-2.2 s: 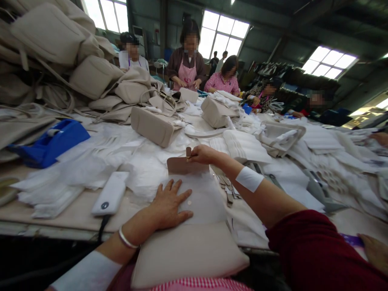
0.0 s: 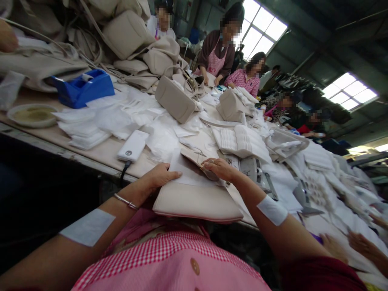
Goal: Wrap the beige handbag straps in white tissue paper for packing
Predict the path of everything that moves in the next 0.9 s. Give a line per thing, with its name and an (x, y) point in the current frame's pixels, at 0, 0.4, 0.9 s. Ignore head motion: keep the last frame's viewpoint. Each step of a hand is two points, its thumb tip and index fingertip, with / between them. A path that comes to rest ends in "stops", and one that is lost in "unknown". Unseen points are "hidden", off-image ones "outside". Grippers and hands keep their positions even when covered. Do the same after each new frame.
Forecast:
right hand: (205, 165)/(202, 169) (200, 171)/(200, 177) (198, 176)/(198, 173)

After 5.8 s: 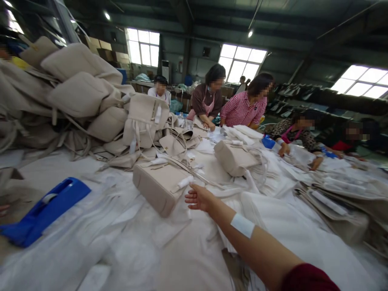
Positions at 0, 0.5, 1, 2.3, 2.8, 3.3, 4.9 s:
beige handbag with straps: (161, 186) (168, 248) outside hidden hidden outside outside
white foam sheet: hidden hidden hidden hidden (277, 246) outside outside

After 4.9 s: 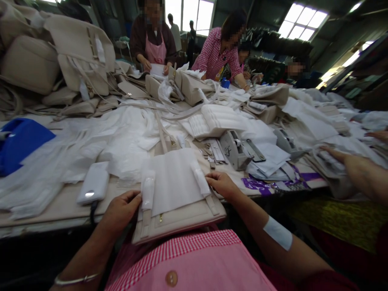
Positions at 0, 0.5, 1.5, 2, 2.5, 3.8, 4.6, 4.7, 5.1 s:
beige handbag with straps: (178, 198) (178, 201) (175, 203) (176, 192) (178, 197) (172, 197) (157, 197) (157, 197) (164, 200)
white foam sheet: (174, 179) (176, 192) stops
left hand: (145, 195)/(146, 195) (149, 208)/(147, 213) (134, 199)/(134, 201) (172, 209)/(173, 213) (168, 207)/(171, 211) (163, 178)/(166, 181) (125, 119)/(118, 106) (124, 125)/(119, 117) (153, 147)/(145, 129)
right hand: (205, 180)/(205, 182) (210, 195)/(219, 196) (211, 168)/(213, 173) (169, 149)/(173, 146) (160, 142)/(160, 144) (159, 81)/(159, 83) (139, 117)/(143, 128) (147, 121)/(142, 124) (163, 122)/(150, 130)

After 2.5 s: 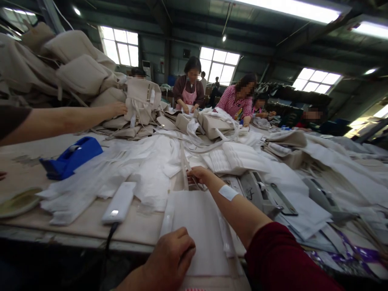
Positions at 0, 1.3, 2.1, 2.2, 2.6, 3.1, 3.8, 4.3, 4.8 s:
beige handbag with straps: (195, 238) (199, 240) (192, 237) (193, 237) (197, 243) (198, 247) (197, 248) (197, 249) (197, 252)
left hand: (191, 250)/(193, 257) (196, 215)/(197, 219) (178, 158)/(173, 146) (180, 164)/(176, 156) (192, 183)/(188, 166) (189, 184)/(198, 179) (187, 182)/(193, 179) (181, 218)/(183, 222) (184, 207)/(186, 211)
right hand: (185, 171)/(185, 174) (200, 127)/(201, 129) (188, 157)/(186, 164) (191, 160)/(186, 161) (202, 161)/(192, 167) (189, 168)/(181, 167) (193, 163)/(180, 158) (219, 151)/(212, 142) (179, 195)/(183, 203)

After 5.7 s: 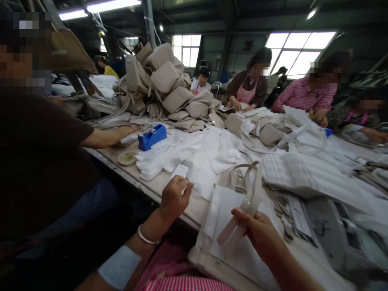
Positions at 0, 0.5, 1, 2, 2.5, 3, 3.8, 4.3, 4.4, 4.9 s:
beige handbag with straps: (239, 238) (236, 229) (238, 232) (244, 238) (241, 236) (247, 238) (243, 232) (245, 227) (244, 231) (242, 239)
long white tissue sleeve: hidden hidden hidden (206, 158) (206, 160) (219, 158) (220, 154) (208, 189) (190, 190) (185, 217)
left hand: (192, 185)/(193, 185) (133, 156)/(129, 160) (149, 152)/(147, 154) (199, 171)/(194, 161) (200, 171)/(205, 165) (198, 151)/(218, 167) (221, 172)/(221, 161) (201, 238)/(204, 242) (178, 243)/(179, 246) (203, 200)/(203, 208)
right hand: (236, 210)/(233, 216) (233, 218)/(232, 226) (233, 213)/(233, 224) (239, 214)/(235, 222) (236, 215)/(234, 223) (229, 187)/(226, 188) (226, 166)/(222, 167) (241, 177)/(234, 180) (240, 180)/(233, 184) (233, 199)/(226, 200)

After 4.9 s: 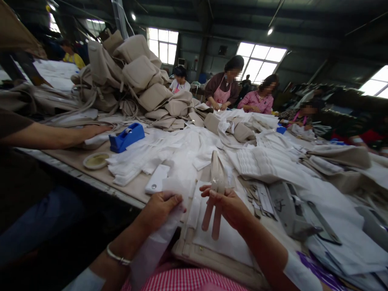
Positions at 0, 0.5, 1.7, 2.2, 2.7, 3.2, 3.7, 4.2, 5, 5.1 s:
long white tissue sleeve: (167, 217) (182, 224) (184, 227) (184, 227) (183, 229) (189, 234) (190, 232) (188, 235) (174, 221) (173, 222)
right hand: (211, 191)/(205, 194) (210, 198)/(203, 197) (216, 196)/(211, 199) (223, 194)/(219, 194) (228, 179)/(228, 181) (221, 186)/(220, 189) (214, 195)/(214, 199) (209, 196)/(211, 205) (216, 200)/(220, 206) (213, 203)/(217, 209)

